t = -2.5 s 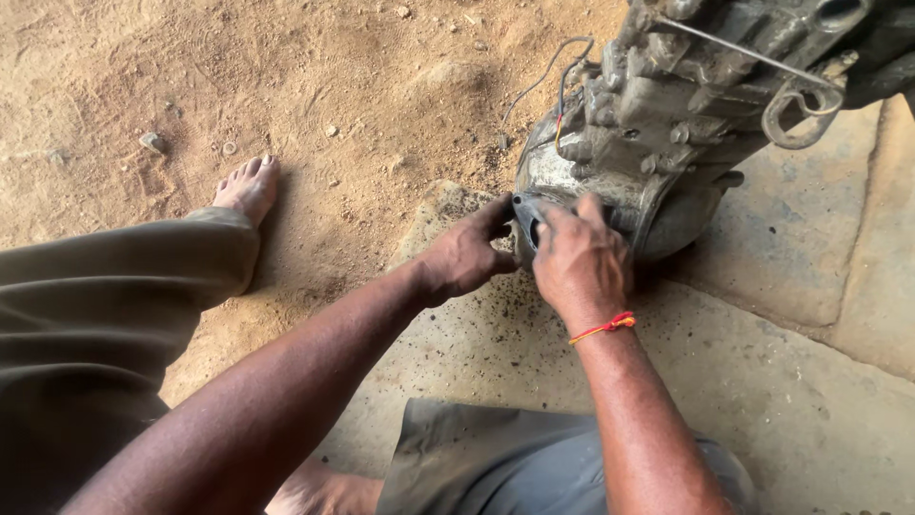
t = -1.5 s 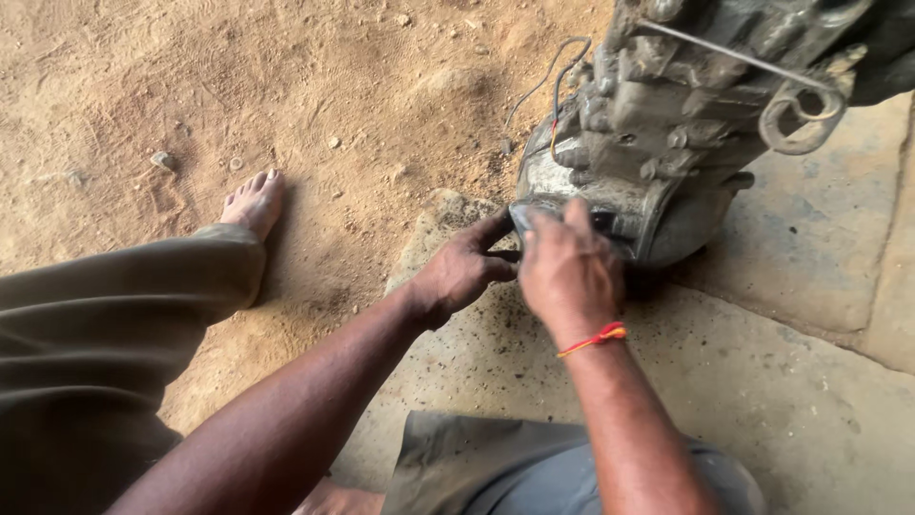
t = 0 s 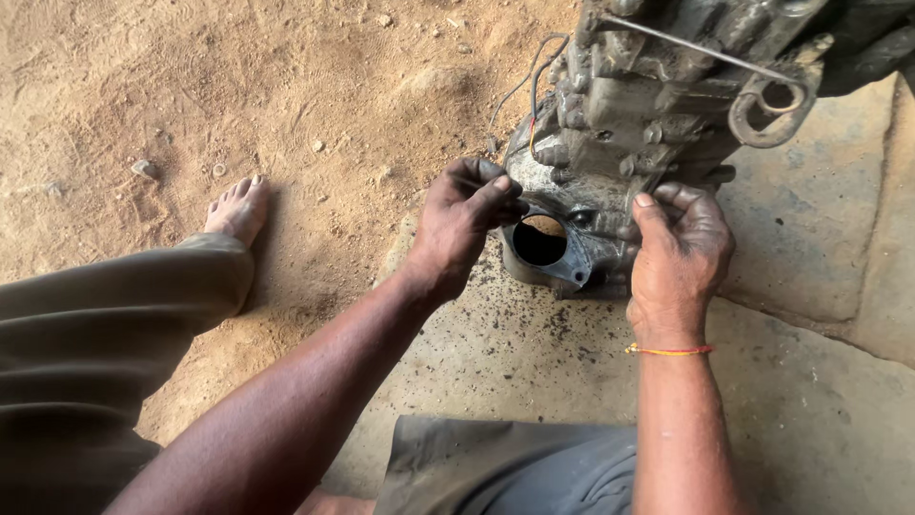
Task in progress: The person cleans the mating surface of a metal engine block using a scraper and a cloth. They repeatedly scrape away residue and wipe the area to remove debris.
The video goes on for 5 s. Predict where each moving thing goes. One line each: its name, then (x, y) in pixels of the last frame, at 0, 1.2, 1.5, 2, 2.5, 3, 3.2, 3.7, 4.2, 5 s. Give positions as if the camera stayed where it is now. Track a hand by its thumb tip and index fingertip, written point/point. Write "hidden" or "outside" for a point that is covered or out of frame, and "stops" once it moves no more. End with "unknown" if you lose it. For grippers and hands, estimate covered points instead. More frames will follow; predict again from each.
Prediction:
flat dark metal scraper blade: (509, 205) (496, 204) (542, 232) (531, 228) (490, 203) (480, 194) (496, 195) (492, 193) (443, 180) (475, 189)
left hand: (505, 182)/(500, 180) (481, 189)/(475, 180) (530, 222)/(527, 210) (516, 216)/(514, 204) (464, 198)/(457, 180) (455, 176)/(448, 155) (473, 175)/(466, 161) (472, 175)/(464, 158) (424, 156)/(414, 132) (465, 171)/(479, 173)

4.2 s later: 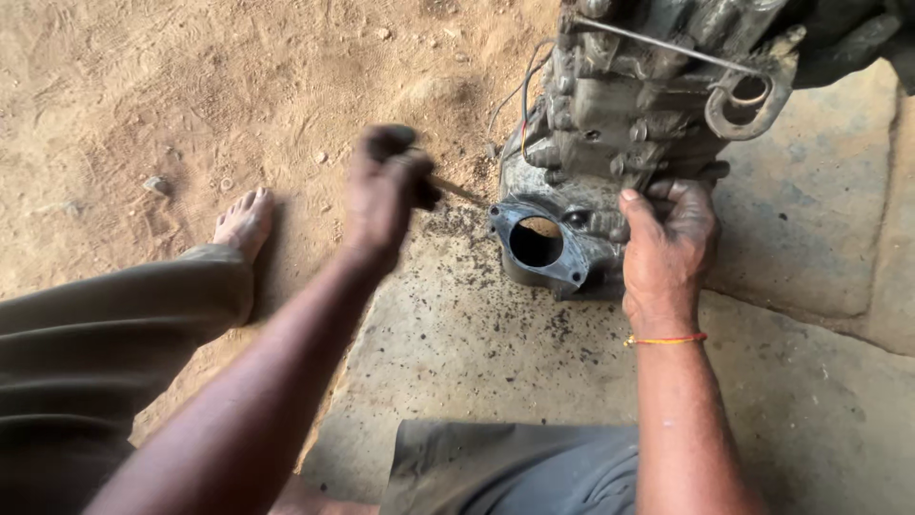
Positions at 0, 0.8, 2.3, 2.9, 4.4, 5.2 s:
flat dark metal scraper blade: (440, 185) (472, 192) (475, 212) (480, 223) (480, 212) (464, 211)
left hand: (421, 161)/(410, 138) (461, 174)/(476, 176) (467, 205)/(461, 199) (465, 193)/(472, 201) (456, 211)/(471, 209) (457, 203)/(465, 200)

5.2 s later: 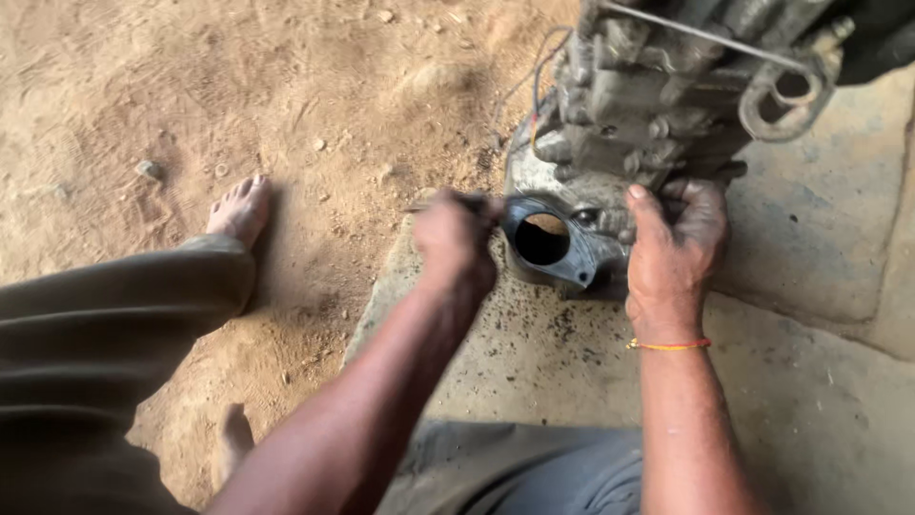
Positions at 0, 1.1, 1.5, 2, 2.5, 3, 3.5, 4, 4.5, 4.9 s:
flat dark metal scraper blade: (465, 205) (468, 205) (468, 214) (439, 199) (466, 187) (452, 175) (486, 168) (491, 194) (472, 201) (470, 201)
left hand: (458, 196)/(466, 193) (444, 197)/(460, 200) (448, 204)/(469, 207) (427, 186)/(434, 192) (437, 185)/(450, 185) (457, 162)/(472, 175) (508, 161)/(513, 178) (503, 173)/(508, 197) (499, 177)/(500, 215) (491, 184)/(497, 205)

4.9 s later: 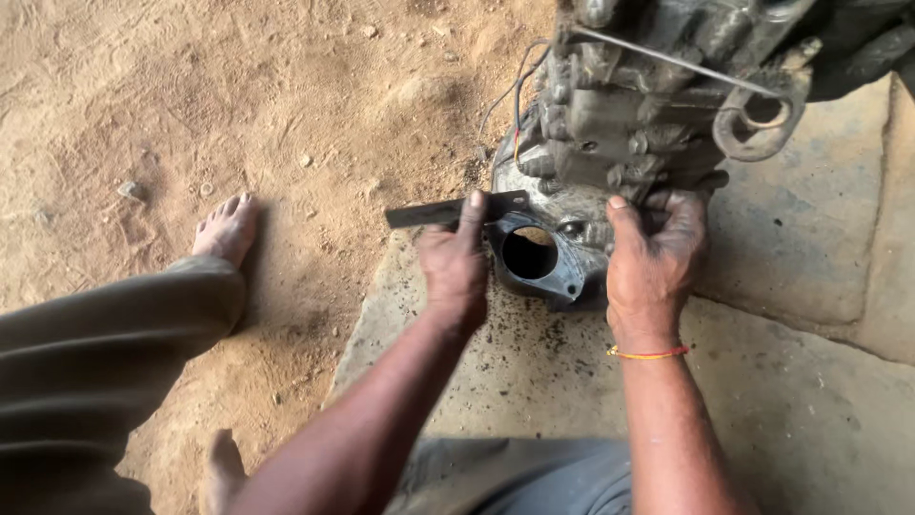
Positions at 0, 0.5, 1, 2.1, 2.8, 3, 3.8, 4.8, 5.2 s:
flat dark metal scraper blade: (457, 210) (494, 220) (472, 217) (507, 275) (499, 284) (501, 276) (514, 269) (501, 276) (505, 275)
left hand: (477, 194)/(484, 214) (523, 216)/(520, 225) (499, 207)/(503, 201) (537, 232)/(534, 242) (513, 227)/(518, 247) (517, 225)/(524, 224) (527, 220)/(530, 217) (524, 229)/(527, 242) (523, 225)/(522, 241)
right hand: (617, 201)/(642, 200) (623, 198)/(647, 199) (625, 209)/(650, 199) (524, 261)/(516, 245) (515, 262)/(504, 252) (520, 255)/(512, 242) (523, 250)/(513, 232) (516, 253)/(505, 236) (520, 251)/(512, 231)

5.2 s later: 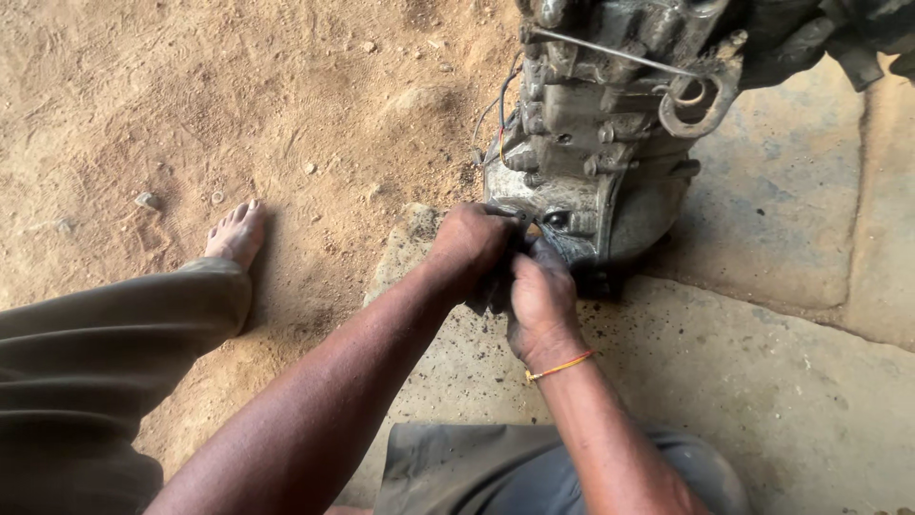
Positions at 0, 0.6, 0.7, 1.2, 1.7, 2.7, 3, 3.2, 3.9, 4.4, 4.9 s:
flat dark metal scraper blade: (496, 272) (489, 278) (493, 265) (485, 270) (486, 268) (495, 265) (486, 262) (488, 267) (491, 261) (475, 268) (481, 265)
left hand: (512, 224)/(513, 239) (505, 224)/(508, 240) (504, 220)/(513, 226) (505, 223)/(507, 243) (501, 233)/(503, 239) (497, 215)/(492, 239) (492, 208)/(495, 234) (496, 214)/(495, 234) (491, 211)/(490, 233) (480, 213)/(487, 237) (482, 212)/(477, 242)
right hand: (509, 249)/(501, 230) (507, 256)/(498, 233) (502, 254)/(498, 236) (496, 252)/(488, 231) (499, 246)/(491, 226) (502, 240)/(495, 227) (491, 248)/(482, 228) (492, 241)/(484, 227) (497, 234)/(488, 223) (481, 244)/(468, 234) (484, 239)/(474, 235)

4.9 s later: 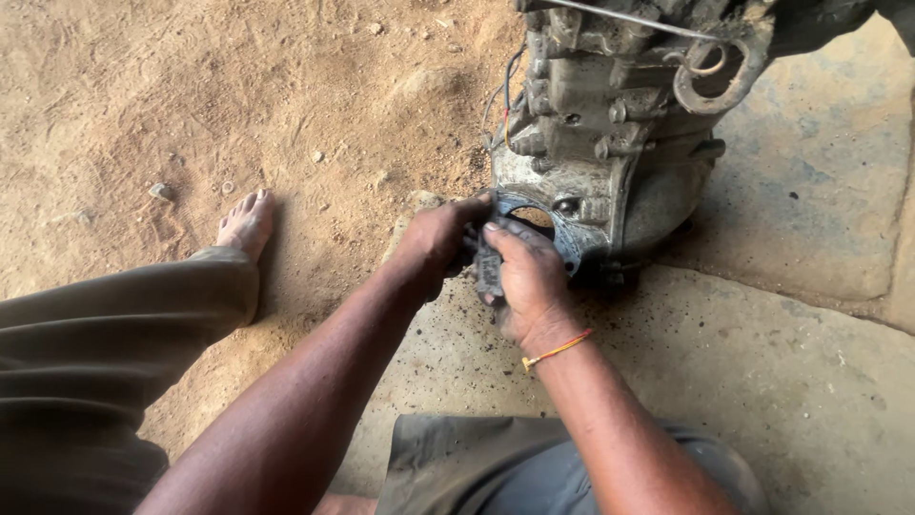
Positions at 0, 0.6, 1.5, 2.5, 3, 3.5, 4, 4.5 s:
flat dark metal scraper blade: (489, 255) (511, 258) (521, 251) (504, 249) (498, 252) (470, 243) (462, 253) (481, 260)
left hand: (490, 198)/(485, 230) (512, 205)/(507, 238) (523, 202)/(513, 230) (508, 196)/(510, 223) (499, 193)/(499, 220) (471, 188)/(465, 204) (490, 191)/(474, 199) (497, 195)/(487, 206)
right hand: (492, 227)/(482, 223) (514, 236)/(506, 232) (527, 235)/(524, 238) (507, 224)/(503, 225) (497, 224)/(485, 217) (484, 238)/(473, 247) (518, 241)/(522, 249) (637, 178)/(634, 187)

